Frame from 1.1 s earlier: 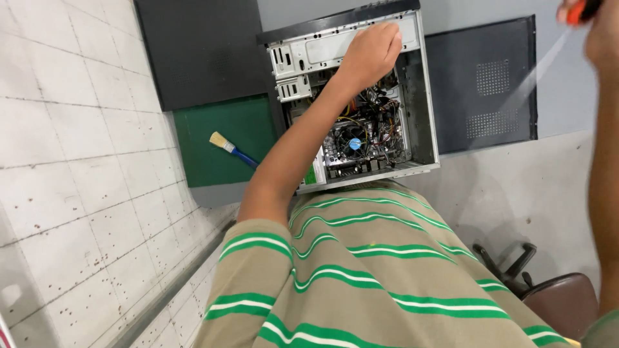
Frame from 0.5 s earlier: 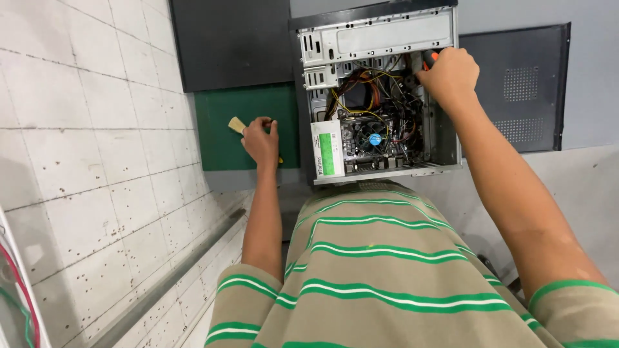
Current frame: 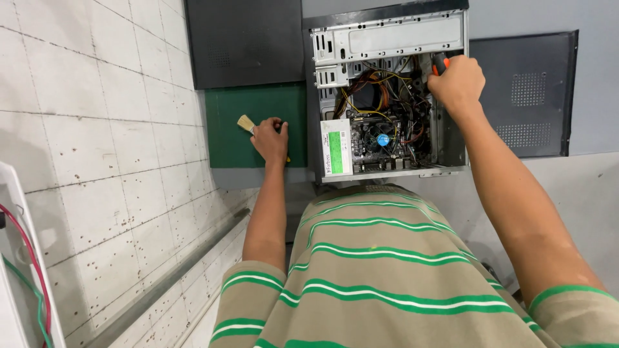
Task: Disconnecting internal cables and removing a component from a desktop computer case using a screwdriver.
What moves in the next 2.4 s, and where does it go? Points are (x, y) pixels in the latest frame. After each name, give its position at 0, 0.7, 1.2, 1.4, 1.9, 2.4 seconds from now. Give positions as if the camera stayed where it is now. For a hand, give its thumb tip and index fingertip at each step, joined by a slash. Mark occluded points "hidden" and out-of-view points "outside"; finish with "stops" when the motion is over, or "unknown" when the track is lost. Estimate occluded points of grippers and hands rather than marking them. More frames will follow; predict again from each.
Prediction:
orange and black screwdriver: (440, 64) (442, 93) (465, 117) (473, 109) (315, 119) (283, 138)
silver hard disk drive: hidden (437, 76) (443, 95) (447, 79) (268, 102) (244, 128)
blue-handled paintbrush: (261, 136) (261, 136) (263, 137) (261, 139) (262, 132) (264, 122)
left hand: (285, 123)/(280, 122) (281, 122)/(280, 124) (259, 128)/(265, 133) (261, 136)/(263, 139) (239, 113)/(249, 117) (213, 123)/(220, 123)
right hand: (435, 78)/(445, 84) (439, 102)/(446, 110) (450, 122)/(464, 133) (451, 113)/(469, 126) (287, 126)/(308, 132) (268, 153)/(269, 141)

